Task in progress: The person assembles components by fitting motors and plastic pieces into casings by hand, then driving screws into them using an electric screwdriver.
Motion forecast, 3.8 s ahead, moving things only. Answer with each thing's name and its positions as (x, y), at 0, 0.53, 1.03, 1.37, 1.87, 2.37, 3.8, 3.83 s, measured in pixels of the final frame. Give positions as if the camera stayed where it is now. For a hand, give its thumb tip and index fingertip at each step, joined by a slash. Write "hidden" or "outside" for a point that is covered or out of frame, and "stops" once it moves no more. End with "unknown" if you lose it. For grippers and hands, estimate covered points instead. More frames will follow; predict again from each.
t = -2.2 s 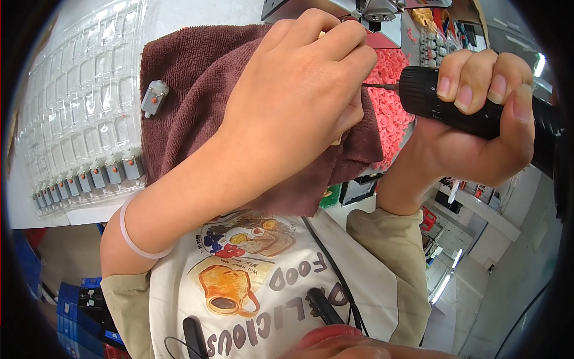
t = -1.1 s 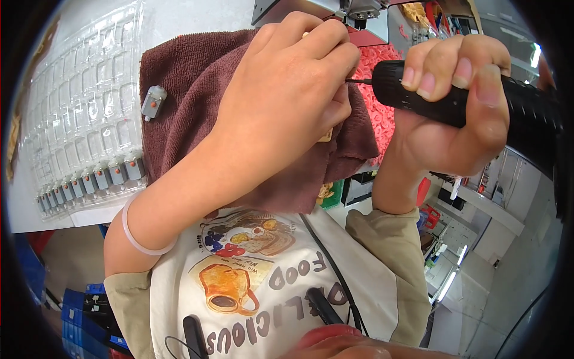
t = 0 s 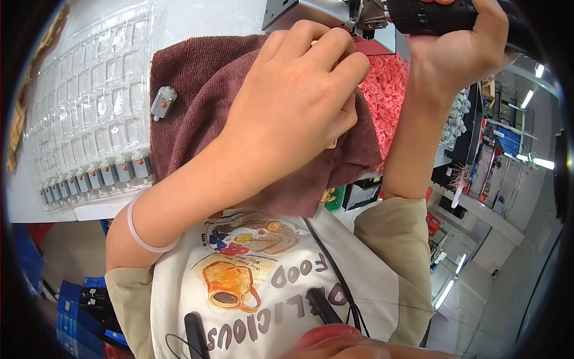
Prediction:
black electric screwdriver: (457, 15) (503, 74) (471, 82) (461, 82) (455, 95) (450, 109) (477, 123) (473, 115)
yellow plastic casing with pink piece: (330, 101) (328, 104) (323, 105) (322, 107) (324, 107) (322, 106) (335, 77) (321, 66)
left hand: (335, 92)/(353, 76) (341, 94)/(347, 62) (346, 95)/(342, 64) (346, 95)/(340, 65) (346, 98)/(342, 64) (343, 96)/(340, 65) (325, 113)/(351, 66) (319, 104)/(346, 46)

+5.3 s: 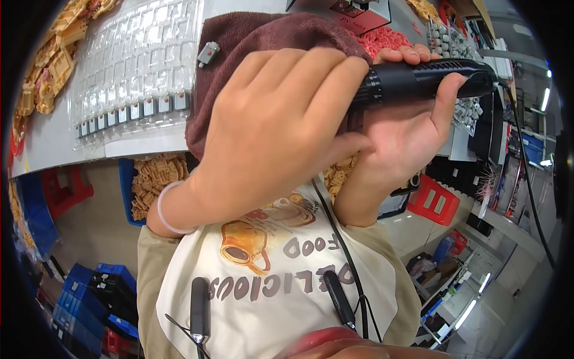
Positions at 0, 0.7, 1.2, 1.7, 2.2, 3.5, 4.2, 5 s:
black electric screwdriver: (422, 80) (415, 104) (410, 107) (411, 111) (397, 103) (377, 104) (354, 102) (346, 102)
left hand: (348, 136)/(362, 62) (355, 140)/(372, 163) (306, 92)/(375, 151) (335, 165)/(339, 117) (313, 121)/(335, 85) (362, 176)/(362, 144) (327, 158)/(354, 145) (322, 164)/(346, 148)
right hand: (466, 89)/(435, 59) (493, 88)/(446, 20) (500, 116)/(461, 24) (494, 99)/(438, 31) (500, 124)/(445, 66) (453, 46)/(390, 4) (388, 5)/(351, 40) outside/(334, 20)

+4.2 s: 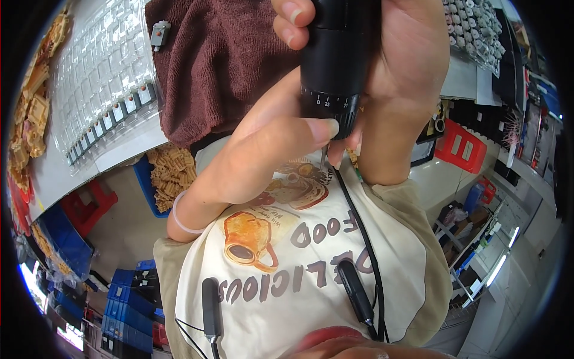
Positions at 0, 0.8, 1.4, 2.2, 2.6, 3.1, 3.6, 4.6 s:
black electric screwdriver: (339, 31) (326, 33) (285, 25) (326, 33) (327, 34) (284, 35) (448, 78) (451, 83)
left hand: (317, 122)/(361, 95) (311, 131)/(352, 100) (237, 124)/(343, 98) (357, 136)/(338, 89) (360, 140)/(343, 85) (277, 165)/(317, 122) (383, 162)/(387, 115) (371, 141)/(364, 65)

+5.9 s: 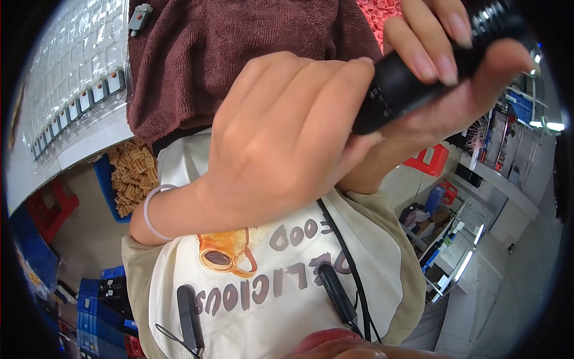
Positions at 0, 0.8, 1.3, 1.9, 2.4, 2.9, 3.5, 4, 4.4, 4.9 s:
black electric screwdriver: (426, 67) (437, 97) (424, 51) (416, 55) (446, 27) (506, 22) (337, 146) (304, 175) (373, 151) (417, 17)
left hand: (347, 123)/(366, 67) (349, 166)/(362, 100) (320, 89)/(341, 40) (303, 85)/(334, 34) (359, 104)/(360, 56) (432, 173)/(429, 66) (360, 164)/(346, 121) (346, 180)/(326, 143) (338, 189)/(327, 145) (315, 113)/(289, 77)
right hand: (510, 263)/(537, 205) (533, 130)/(515, 39) (519, 49)/(463, 6) (489, 41)/(465, 9) unknown

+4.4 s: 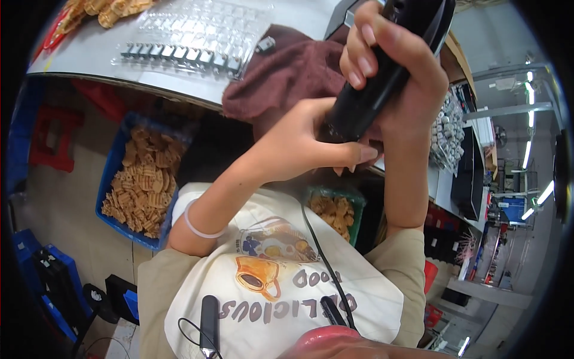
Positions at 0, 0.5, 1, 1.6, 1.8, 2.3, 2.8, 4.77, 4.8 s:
black electric screwdriver: (386, 72) (399, 67) (402, 86) (355, 43) (346, 38) (402, 102) (418, 122) (404, 126) (404, 126)
left hand: (368, 151)/(360, 136) (350, 136)/(339, 111) (354, 138)/(344, 111) (340, 122)/(328, 106) (337, 117)/(324, 100) (343, 135)/(340, 109) (345, 143)/(340, 128) (349, 170)/(343, 143) (350, 170)/(343, 143)
right hand: (392, 31)/(364, 11) (376, 67)/(369, 29) (438, 143)/(488, 121) (378, 301)/(376, 295) (361, 296)/(336, 307) (395, 125)/(395, 80) (406, 114)/(411, 96) (408, 116)/(415, 86) (408, 116)/(415, 86)

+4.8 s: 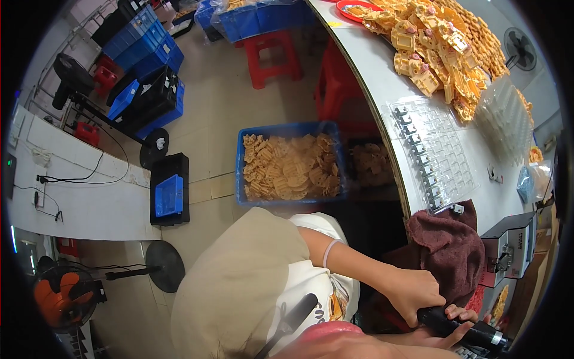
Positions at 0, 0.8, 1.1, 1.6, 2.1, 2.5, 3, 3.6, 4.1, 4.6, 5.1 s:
black electric screwdriver: (459, 328) (460, 335) (456, 341) outside hidden hidden outside outside outside hidden hidden
left hand: (408, 323)/(424, 306) (407, 336)/(423, 314) (406, 341)/(422, 321) (423, 303)/(431, 306) (448, 286)/(458, 288) (454, 276)/(463, 279) (454, 276)/(461, 280) (452, 279)/(459, 282) (452, 281)/(460, 285) (446, 289)/(455, 293) (452, 296)/(470, 290)
right hand: (469, 323)/(488, 312) (472, 340)/(481, 318) (463, 351)/(480, 325) outside unknown

